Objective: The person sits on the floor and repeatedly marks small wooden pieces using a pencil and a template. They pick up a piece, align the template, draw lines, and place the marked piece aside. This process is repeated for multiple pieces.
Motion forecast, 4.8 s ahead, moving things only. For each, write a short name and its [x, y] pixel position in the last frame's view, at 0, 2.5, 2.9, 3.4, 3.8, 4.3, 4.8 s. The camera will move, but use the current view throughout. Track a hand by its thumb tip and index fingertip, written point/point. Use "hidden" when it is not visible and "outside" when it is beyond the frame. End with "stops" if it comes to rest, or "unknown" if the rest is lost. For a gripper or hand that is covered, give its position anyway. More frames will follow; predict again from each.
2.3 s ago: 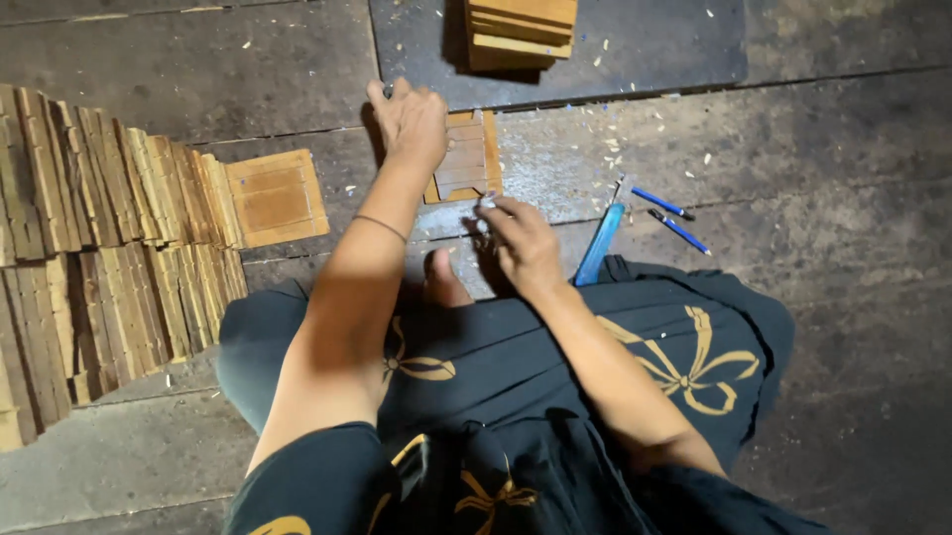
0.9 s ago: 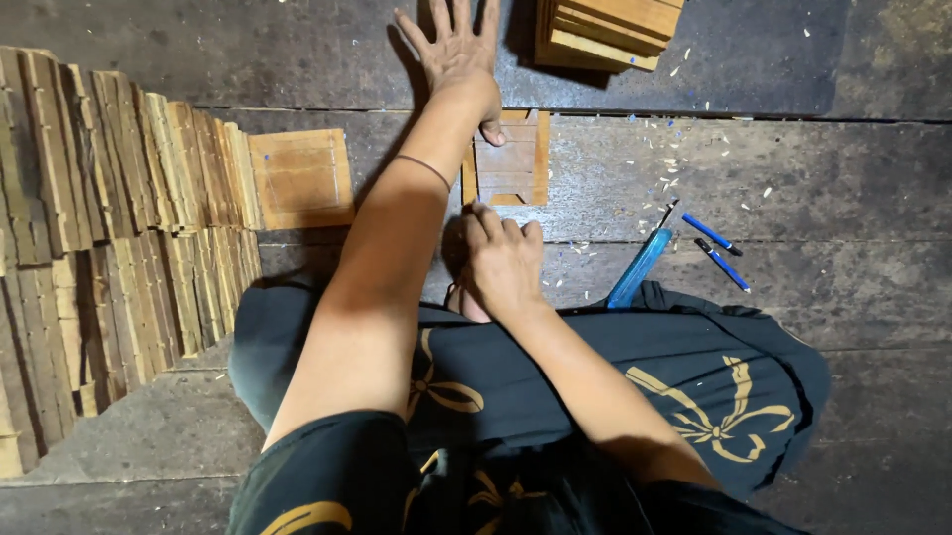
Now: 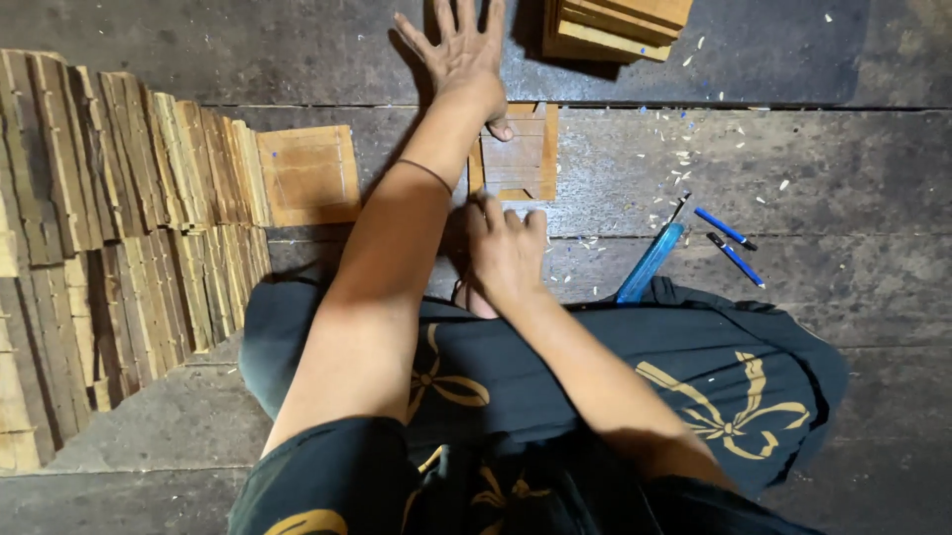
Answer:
blue mechanical pencil: [482, 196] [506, 76] [517, 122] [531, 182] [543, 233] [505, 213] [499, 210]
left hand: [525, 136]/outside [504, 166]/[506, 139] [486, 173]/[500, 147] [490, 168]/[495, 165] [479, 168]/[503, 138] [477, 179]/[500, 140] [473, 179]/[501, 138]
right hand: [476, 230]/[475, 212] [509, 87]/[511, 83] [507, 84]/[511, 81] [514, 103]/[520, 92] [532, 222]/[529, 216] [507, 225]/[501, 211] [508, 234]/[498, 221]

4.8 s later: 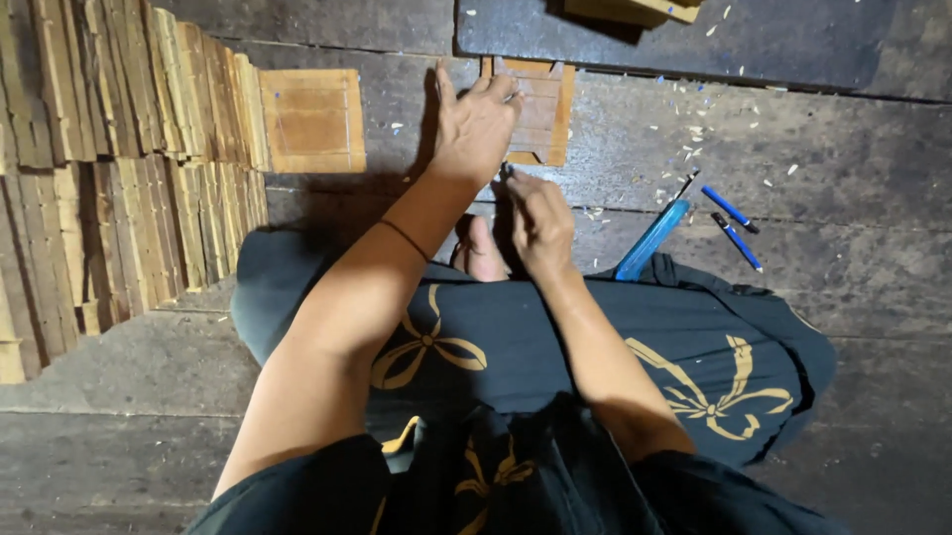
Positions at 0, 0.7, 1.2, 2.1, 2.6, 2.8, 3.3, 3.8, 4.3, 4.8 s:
dark brown notched template: [527, 114] [529, 117] [528, 122] [621, 171] [625, 170] [624, 169] [626, 165] [632, 165] [636, 166] [629, 161]
blue mechanical pencil: [510, 175] [538, 169] hidden hidden hidden hidden hidden hidden hidden hidden
square orange wooden piece: [527, 113] [527, 113] [527, 113] [383, 139] [323, 134] [316, 128] stops
square orange wooden piece: hidden hidden hidden hidden hidden hidden hidden outside outside [522, 150]
left hand: [484, 144]/[515, 105] [484, 143]/[516, 105] [495, 133]/[501, 89] [425, 175]/[371, 60] [372, 147]/[299, 81] [366, 136]/[294, 70] [373, 133]/[306, 66] [570, 13]/outside [623, 14]/outside [508, 200]/[525, 123]
right hand: [518, 201]/[508, 186] [544, 188]/[535, 178] [515, 137]/[559, 110] [590, 183]/[643, 167] [592, 183]/[643, 167] [593, 181]/[642, 165] [593, 179]/[643, 165] [601, 177]/[653, 161] [599, 179]/[658, 160] [593, 178]/[650, 159]

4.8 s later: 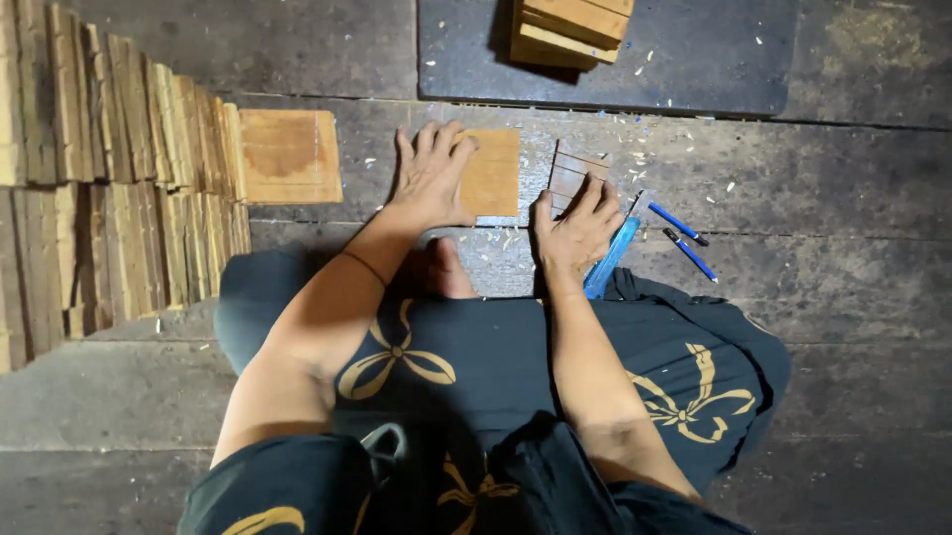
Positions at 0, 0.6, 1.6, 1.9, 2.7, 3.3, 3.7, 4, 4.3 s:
dark brown notched template: [576, 180] [577, 182] [478, 151] [478, 147] [481, 149] [481, 148] [480, 149] [481, 146] [486, 152]
blue mechanical pencil: hidden hidden hidden hidden [531, 130] [542, 197] [533, 129] [525, 229] [463, 197]
square orange wooden piece: [476, 172] [482, 148] stops
left hand: [469, 219]/[478, 149] [483, 200]/[482, 140] [469, 196]/[457, 133] [472, 191]/[457, 130] [478, 186]/[478, 142] [476, 182]/[478, 141] [477, 184]/[480, 142] [475, 171]/[478, 146] [473, 138]/[463, 105]
right hand: [546, 197]/[594, 176] [545, 196]/[593, 177] [488, 189]/[508, 175] [487, 188]/[511, 169] [528, 127]/[533, 119] [528, 192]/[527, 187] [526, 121]/[525, 123] [520, 225]/[519, 223] [469, 217]/[463, 195]

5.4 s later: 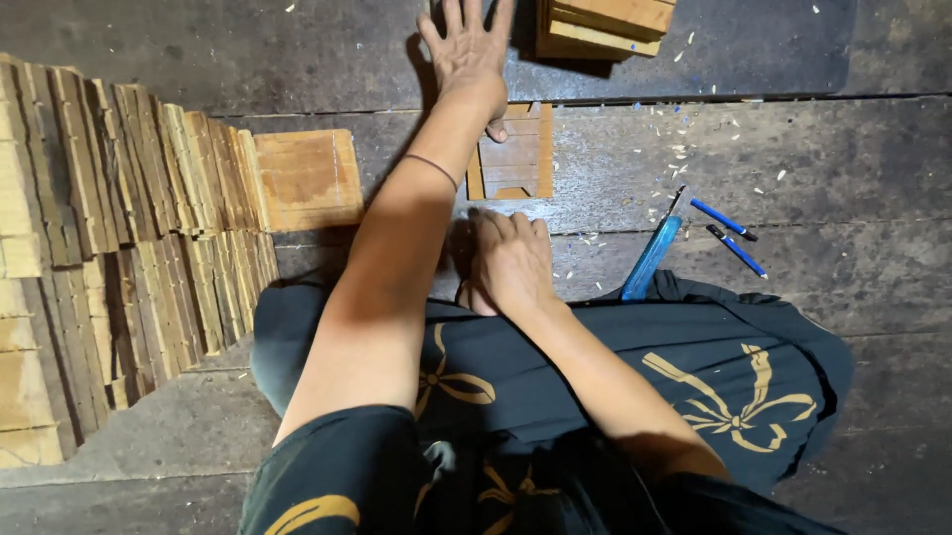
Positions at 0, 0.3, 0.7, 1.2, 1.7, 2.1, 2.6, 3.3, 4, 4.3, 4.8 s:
blue mechanical pencil: hidden hidden hidden [579, 150] [513, 110] [512, 96] [523, 138] [540, 203] [496, 206] [496, 211] [502, 214]
left hand: [501, 130]/outside [482, 115]/outside [502, 129]/outside [483, 152]/[489, 160] [496, 182]/[498, 146] [498, 179]/[494, 160] [488, 166]/[495, 160] [478, 184]/[497, 153] [489, 158]/[499, 153] [498, 155]/[502, 165] [483, 172]/[498, 160]
right hand: [496, 251]/[481, 219] [467, 159]/[466, 144] [487, 240]/[485, 232] [569, 143]/[572, 138] [501, 109]/[505, 99] [495, 99]/[499, 93] [513, 90]/[512, 91] [534, 197]/[531, 187] [499, 222]/[493, 211] [501, 226]/[498, 223] [502, 232]/[502, 218]

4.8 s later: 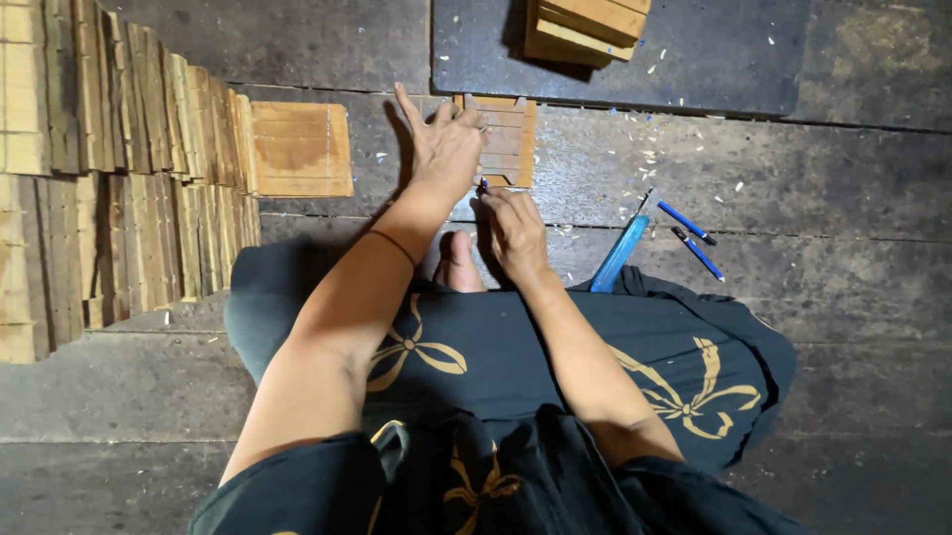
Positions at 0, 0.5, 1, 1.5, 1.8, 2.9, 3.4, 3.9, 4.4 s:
dark brown notched template: [494, 141] [493, 139] [492, 141] [539, 162] [575, 176] stops
square orange wooden piece: [494, 141] [494, 141] [494, 141] [491, 142] [493, 140] [298, 141] stops
square orange wooden piece: [597, 10] [597, 10] [597, 10] [597, 10] [597, 10] [597, 10] [597, 10] outside [491, 149]
left hand: [470, 159]/[485, 150] [478, 146]/[488, 142] [473, 166]/[490, 141] [476, 145]/[461, 103] [534, 168]/[476, 98] [349, 162]/[294, 106] [589, 3]/outside [638, 20]/outside [524, 188]/[488, 118]
right hand: [483, 209]/[484, 196] [495, 198]/[488, 189] [534, 203]/[537, 174] [511, 179]/[561, 144] [548, 188]/[592, 174] [549, 188]/[595, 175] [553, 185]/[598, 169] [552, 185]/[597, 169] [546, 190]/[599, 173]

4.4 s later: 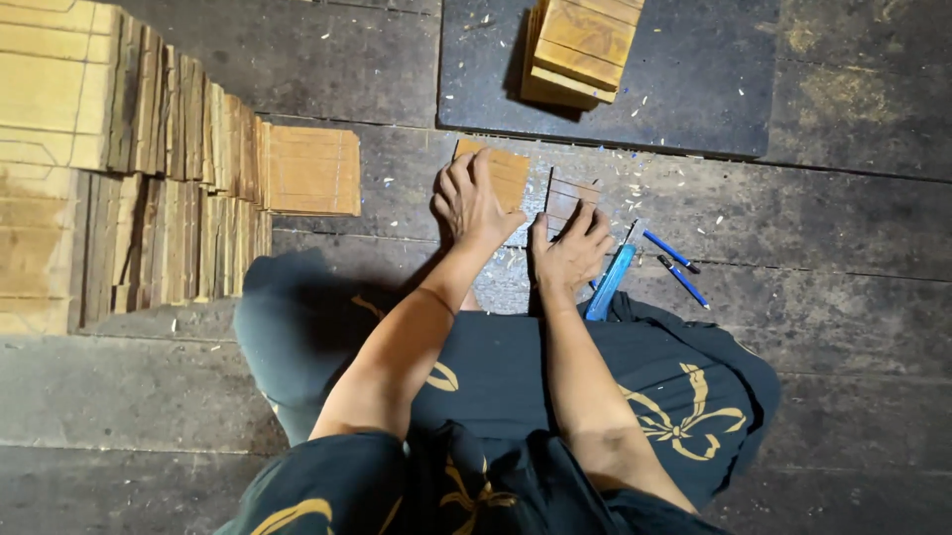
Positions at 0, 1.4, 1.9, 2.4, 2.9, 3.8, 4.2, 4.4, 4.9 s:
dark brown notched template: [570, 205] [570, 208] [570, 208] [561, 205] [499, 176] stops
blue mechanical pencil: hidden hidden hidden hidden hidden hidden [590, 220] [579, 201] [549, 161]
left hand: [519, 216]/[488, 153] [504, 219]/[494, 168] [503, 218]/[493, 168] [487, 218]/[477, 164] [479, 212]/[471, 170] [493, 213]/[482, 165] [494, 205]/[493, 169] stops
right hand: [540, 220]/[587, 205] [538, 221]/[586, 206] [539, 220]/[585, 206] [537, 216]/[583, 198] [486, 195]/[530, 173] [589, 192]/[568, 194] [630, 202]/[595, 192] [618, 190]/[584, 190] [542, 152]/[548, 148]

